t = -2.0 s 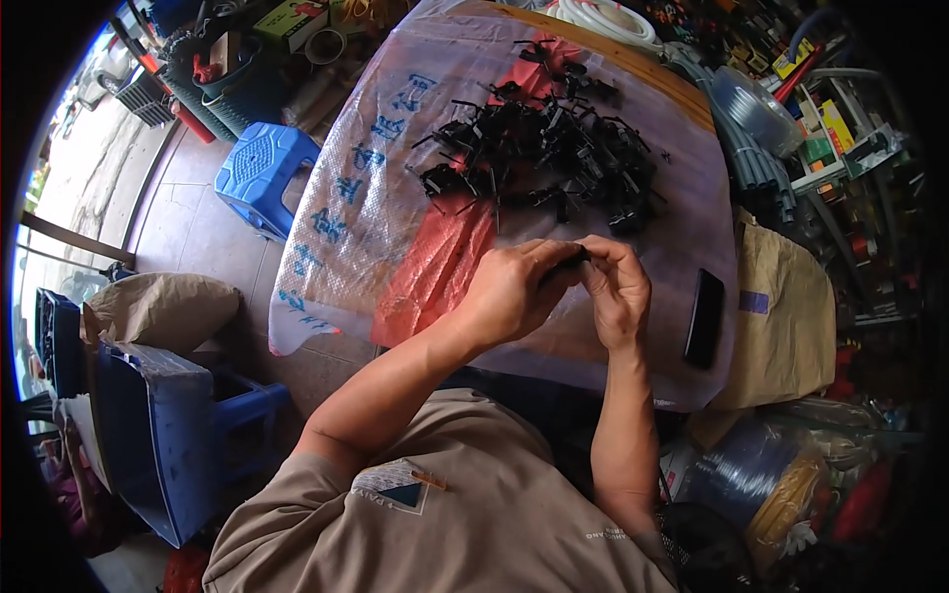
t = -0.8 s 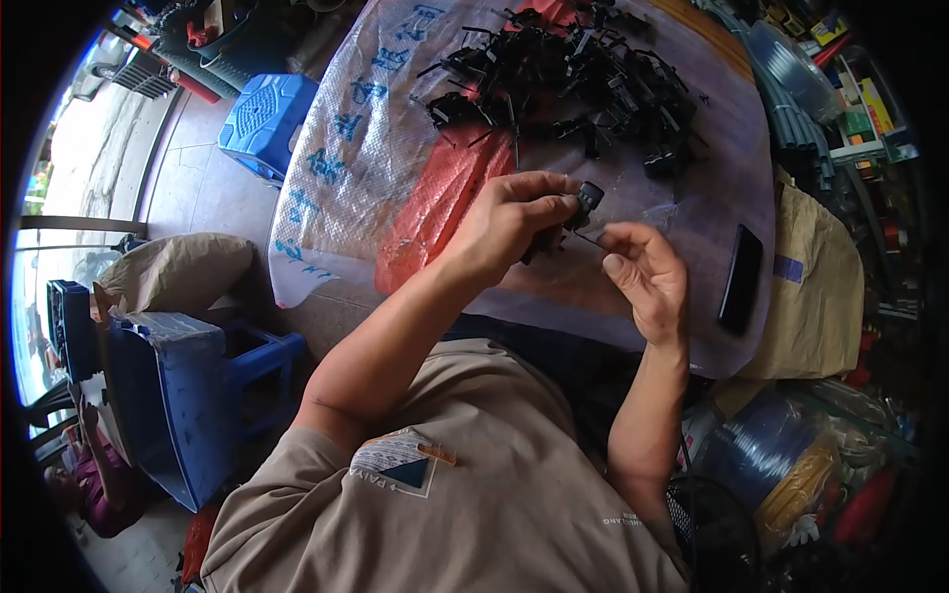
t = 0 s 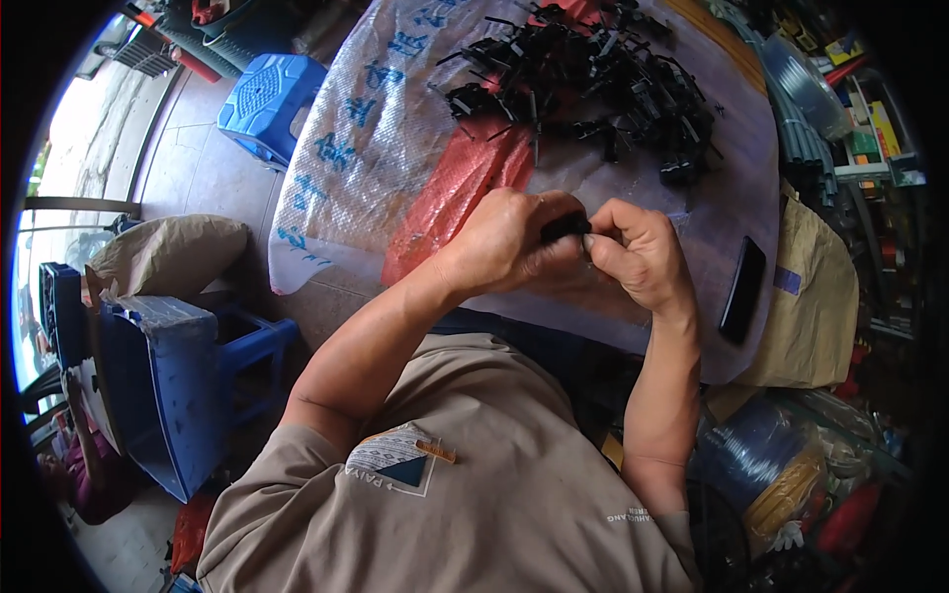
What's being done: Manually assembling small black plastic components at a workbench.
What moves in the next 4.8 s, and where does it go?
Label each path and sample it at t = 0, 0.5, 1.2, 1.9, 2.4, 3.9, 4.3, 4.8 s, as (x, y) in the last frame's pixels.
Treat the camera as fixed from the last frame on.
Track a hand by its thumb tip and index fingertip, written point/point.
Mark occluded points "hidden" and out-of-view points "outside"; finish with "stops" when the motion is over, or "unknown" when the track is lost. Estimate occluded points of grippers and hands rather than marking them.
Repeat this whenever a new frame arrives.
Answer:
small black plastic part: (566, 228) (320, 115) hidden hidden hidden hidden hidden hidden
small black plastic part: hidden hidden (602, 197) (612, 243) (608, 246) hidden hidden hidden
small black plastic part: hidden hidden (595, 135) (595, 135) (595, 135) (628, 211) (616, 225) (624, 235)
left hand: (571, 248)/(574, 212) (309, 90)/(325, 71) (543, 204)/(538, 151) (616, 255)/(609, 245) (605, 254)/(608, 243) (610, 218)/(600, 196) (620, 235)/(624, 220) (611, 221)/(610, 232)
right hand: (591, 238)/(588, 239) (567, 141)/(560, 110) (633, 169)/(619, 180) (636, 240)/(627, 229) (628, 261)/(623, 240) (657, 215)/(648, 202) (642, 235)/(637, 214) (636, 246)/(633, 229)

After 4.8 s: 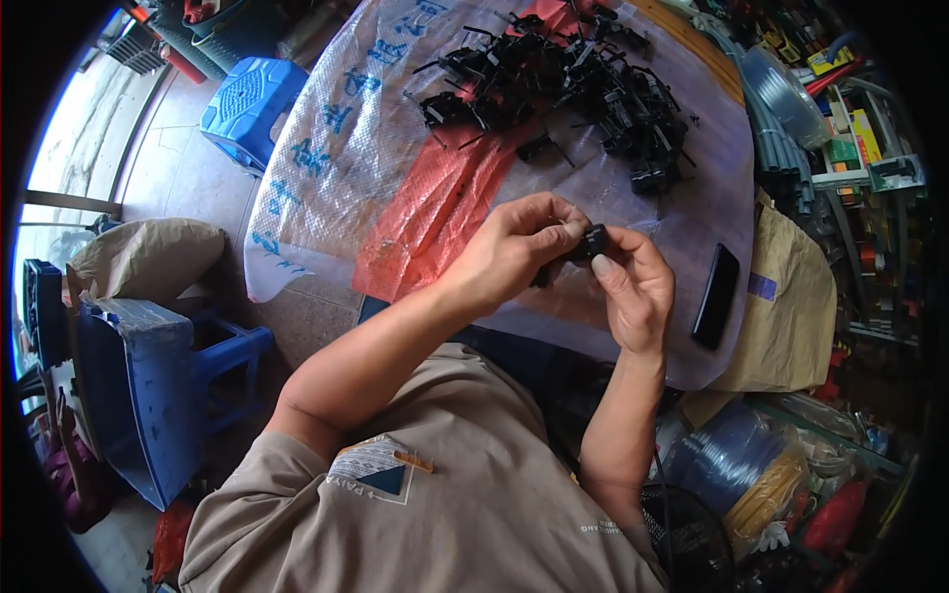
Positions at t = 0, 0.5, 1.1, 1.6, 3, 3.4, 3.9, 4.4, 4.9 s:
small black plastic part: (592, 242) (548, 236) (467, 199) hidden hidden hidden hidden hidden hidden
small black plastic part: (535, 150) (535, 150) (567, 172) (597, 227) (539, 223) (457, 200) (431, 179) hidden hidden
small black plastic part: hidden hidden hidden hidden hidden hidden hidden (553, 138) (563, 217)
left hand: (579, 229)/(578, 240) (555, 252)/(549, 229) (484, 132)/(488, 153) (602, 248)/(599, 213) (545, 248)/(544, 217) (474, 212)/(487, 177) (439, 184)/(460, 153) (249, 76)/(261, 76) (563, 243)/(558, 203)
right hand: (605, 253)/(601, 236) (569, 248)/(565, 243) (568, 186)/(574, 163) (630, 234)/(622, 218) (562, 238)/(558, 234) (490, 202)/(485, 196) (474, 173)/(471, 166) (543, 139)/(546, 127) (589, 178)/(576, 206)

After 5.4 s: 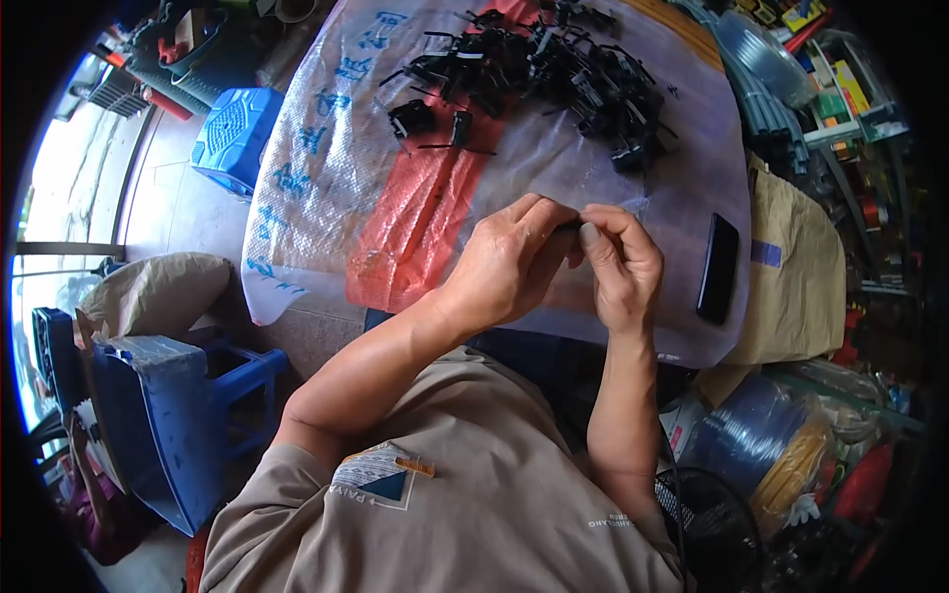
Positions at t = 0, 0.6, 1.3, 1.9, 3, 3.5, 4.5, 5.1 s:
small black plastic part: (571, 227) (576, 235) (583, 250) (553, 216) (485, 183) hidden hidden hidden
small black plastic part: hidden hidden hidden hidden hidden (634, 241) (597, 261) (579, 286)
left hand: (564, 240)/(574, 225) (562, 225)/(562, 239) (580, 272)/(586, 238) (551, 227)/(555, 204) (533, 195)/(511, 192) (615, 239)/(606, 211) (581, 267)/(592, 253) (569, 301)/(582, 271)
right hand: (588, 234)/(583, 220) (594, 249)/(591, 222) (593, 261)/(590, 262) (592, 220)/(589, 212) (668, 240)/(667, 218) (635, 260)/(647, 249) (609, 264)/(617, 243) (584, 296)/(588, 293)

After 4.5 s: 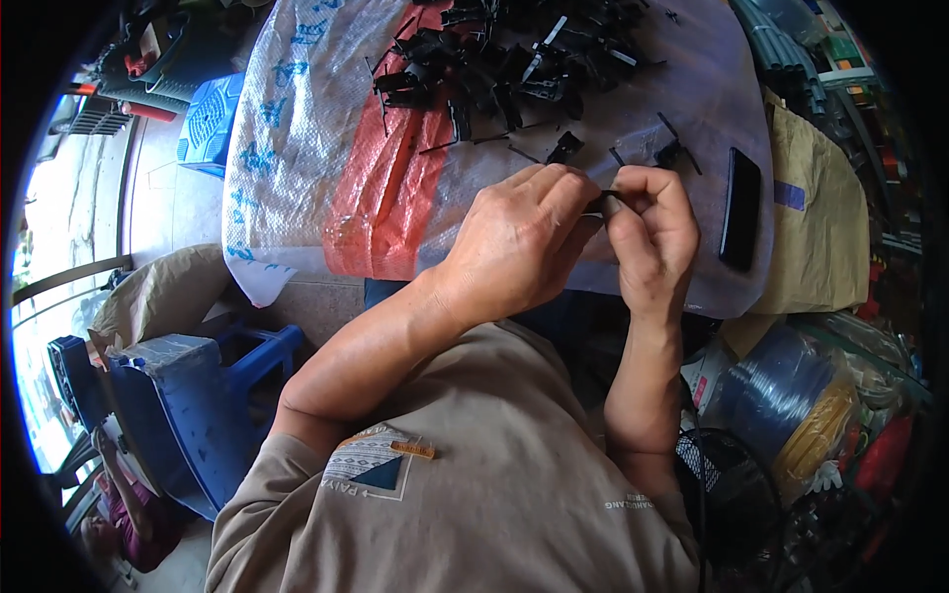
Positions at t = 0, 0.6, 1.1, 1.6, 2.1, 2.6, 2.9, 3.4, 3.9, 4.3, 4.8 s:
small black plastic part: (599, 203) (581, 233) (546, 241) (501, 162) hidden hidden hidden hidden hidden hidden hidden
small black plastic part: (564, 148) (564, 148) (564, 148) (575, 150) (605, 206) (606, 211) (588, 184) (595, 248) (597, 258) (613, 262) (557, 224)
left hand: (580, 211)/(591, 194) (569, 251)/(583, 216) (545, 265)/(556, 222) (550, 167)/(536, 154) (595, 223)/(607, 196) (578, 228)/(587, 210) (559, 184)/(568, 166) (569, 269)/(595, 221) (573, 279)/(608, 230) (583, 289)/(616, 246) (573, 173)/(596, 178)
right hand: (613, 206)/(621, 182) (588, 245)/(592, 241) (563, 252)/(566, 252) (591, 201)/(592, 192) (614, 217)/(614, 195) (603, 223)/(604, 207) (598, 248)/(602, 220) (596, 268)/(596, 268) (599, 278)/(598, 269) (612, 287)/(608, 275) (665, 197)/(666, 168)

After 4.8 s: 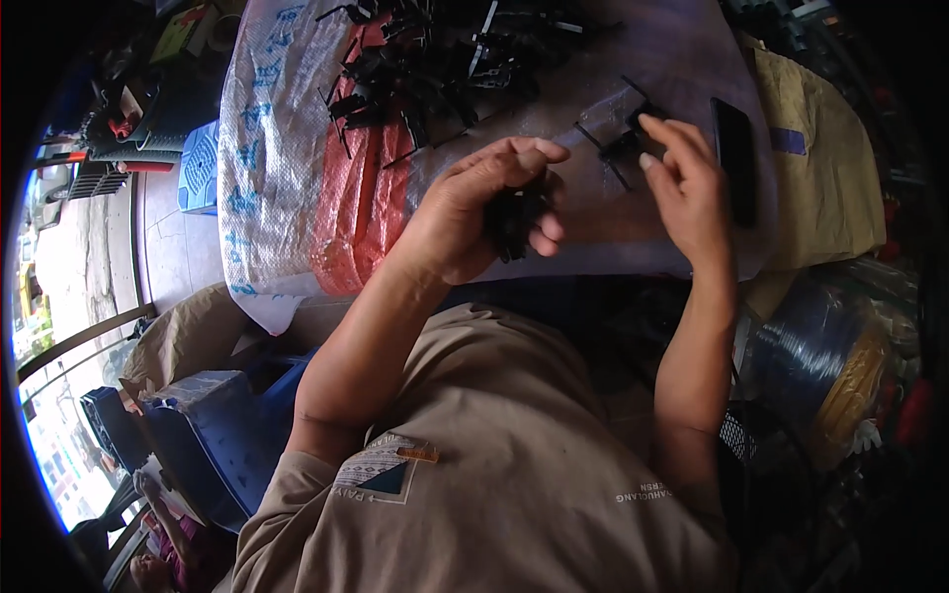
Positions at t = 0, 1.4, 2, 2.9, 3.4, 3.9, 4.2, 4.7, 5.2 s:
small black plastic part: (620, 147) (588, 174) (585, 196) (591, 203) (580, 189) (231, 118) hidden hidden hidden
small black plastic part: (644, 119) (644, 119) (644, 119) (644, 119) (644, 119) (658, 118) (665, 118) (566, 120) (564, 168)
left hand: (529, 158)/(558, 157) (585, 185)/(589, 170) (574, 203)/(569, 195) (577, 207)/(580, 203) (582, 219)/(588, 174) (208, 108)/(225, 68) (161, 145)/(161, 131) (420, 150)/(427, 114) (562, 190)/(559, 156)
right hand: (644, 163)/(639, 131) (618, 184)/(607, 164) (605, 213)/(589, 167) (601, 219)/(594, 209) (607, 204)/(596, 196) (630, 118)/(643, 91) (651, 118)/(656, 105) (606, 128)/(595, 102) (590, 170)/(581, 154)

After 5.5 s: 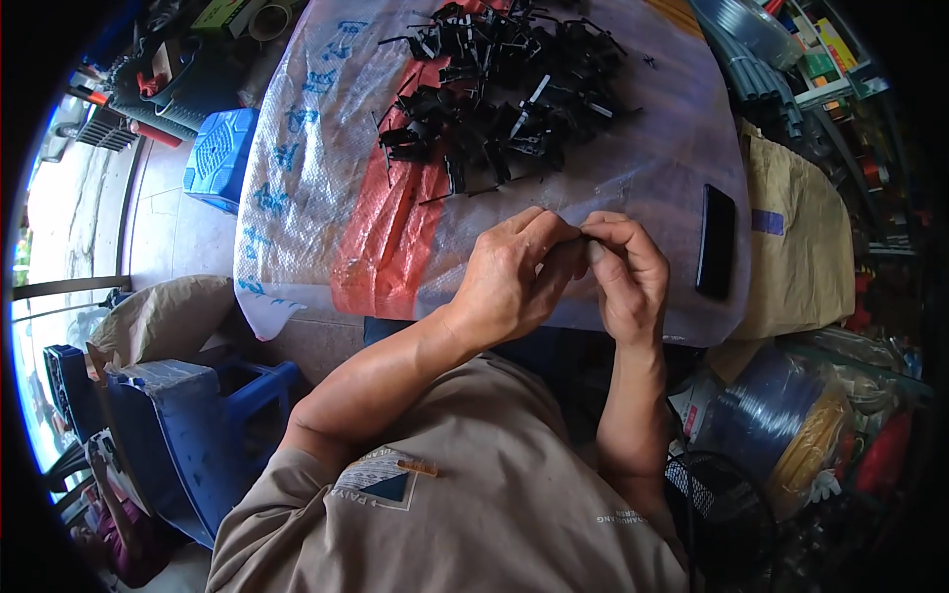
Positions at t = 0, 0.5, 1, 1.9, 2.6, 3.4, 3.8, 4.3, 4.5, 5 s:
small black plastic part: (575, 240) (571, 252) (539, 261) hidden hidden hidden hidden hidden hidden hidden
small black plastic part: hidden hidden hidden (516, 182) (547, 240) (543, 214) (554, 248) (517, 226) (471, 216) hidden
small black plastic part: hidden hidden hidden hidden hidden hidden hidden (541, 141) (541, 141) (573, 201)
left hand: (571, 255)/(573, 245) (556, 241)/(567, 243) (540, 282)/(543, 243) (506, 195)/(507, 185) (548, 251)/(558, 228) (526, 216)/(536, 200) (549, 267)/(559, 227) (521, 240)/(529, 201) (477, 172)/(498, 172) (564, 221)/(553, 174)
right hand: (594, 246)/(589, 235) (588, 264)/(579, 250) (557, 270)/(554, 269) (542, 232)/(531, 215) (576, 242)/(571, 226) (571, 272)/(569, 262) (568, 257)/(567, 256) (553, 231)/(544, 222) (564, 155)/(572, 132) (608, 204)/(602, 198)

